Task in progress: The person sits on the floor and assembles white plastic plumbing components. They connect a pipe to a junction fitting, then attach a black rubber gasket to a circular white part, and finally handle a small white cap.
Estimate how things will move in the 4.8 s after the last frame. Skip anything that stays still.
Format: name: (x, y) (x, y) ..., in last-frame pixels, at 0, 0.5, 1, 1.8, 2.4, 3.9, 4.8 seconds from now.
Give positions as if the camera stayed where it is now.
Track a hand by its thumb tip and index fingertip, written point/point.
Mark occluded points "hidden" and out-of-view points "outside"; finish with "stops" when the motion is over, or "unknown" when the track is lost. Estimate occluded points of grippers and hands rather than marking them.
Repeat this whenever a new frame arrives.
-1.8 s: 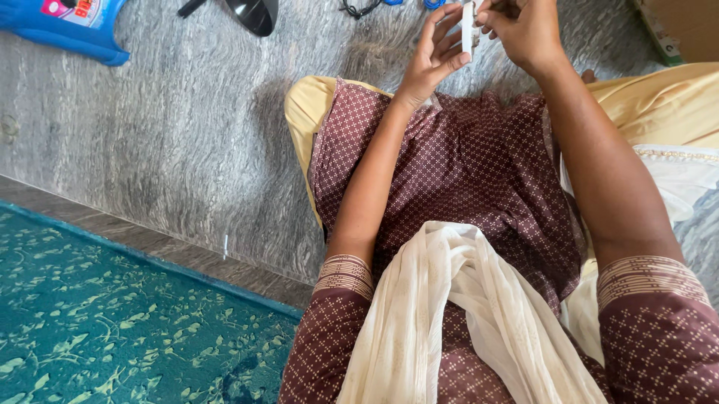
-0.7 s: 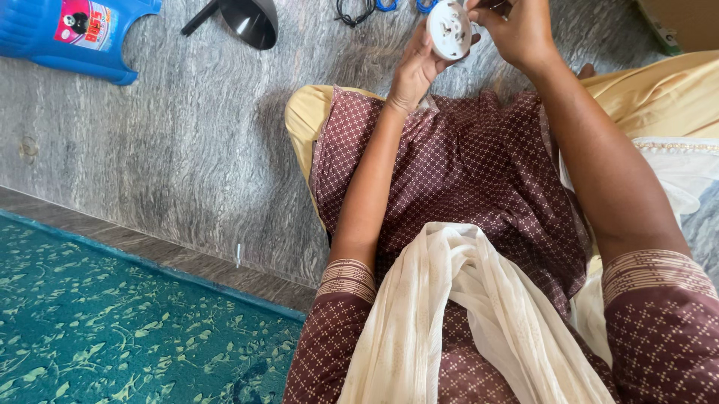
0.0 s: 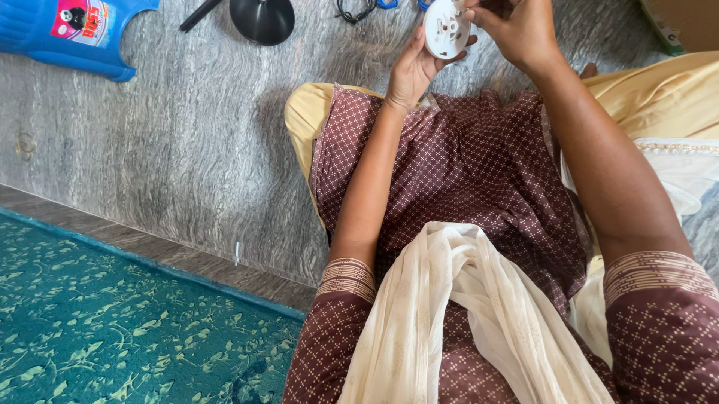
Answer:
left hand: (420, 31)/(448, 7) (429, 39)/(446, 16) (449, 50)/(450, 27) (457, 54)/(453, 16) (454, 52)/(454, 24) (454, 54)/(454, 25) (446, 51)/(453, 31)
right hand: (471, 14)/(473, 2) (465, 19)/(467, 8) (470, 16)/(469, 13) (477, 4)/(476, 14) outside/(475, 12) (474, 10)/(476, 16) (471, 12)/(474, 4)

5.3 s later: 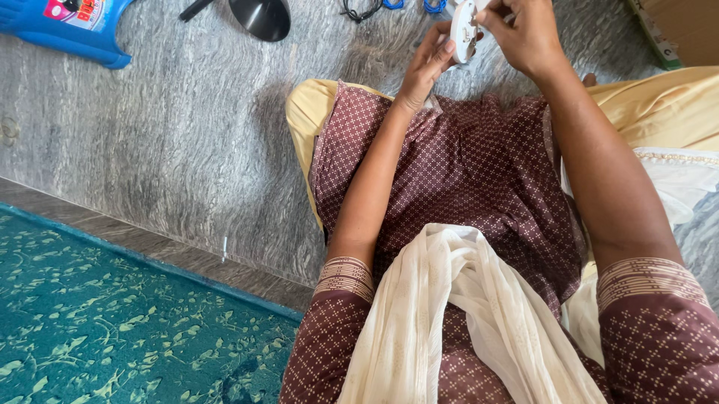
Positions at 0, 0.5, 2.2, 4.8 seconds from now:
left hand: (454, 47)/(463, 31) (456, 48)/(460, 25) (448, 80)/(455, 50) (456, 40)/(453, 32)
right hand: (485, 13)/(486, 16) (486, 9)/(488, 12) (486, 19)/outside unknown

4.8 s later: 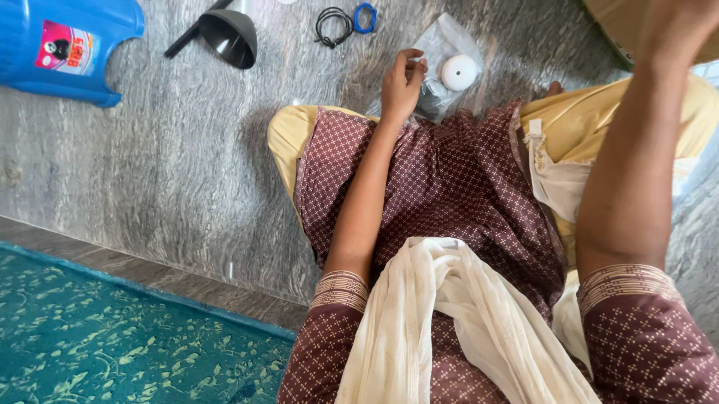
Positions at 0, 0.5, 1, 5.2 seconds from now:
coiled black wire: (334, 26) (334, 26) (334, 26) (417, 30)
small white round cap: (458, 73) (458, 73) (444, 59) hidden
left hand: (422, 64)/(419, 56) (446, 120)/(442, 66) (424, 100)/(426, 61) (405, 32)/(410, 32)

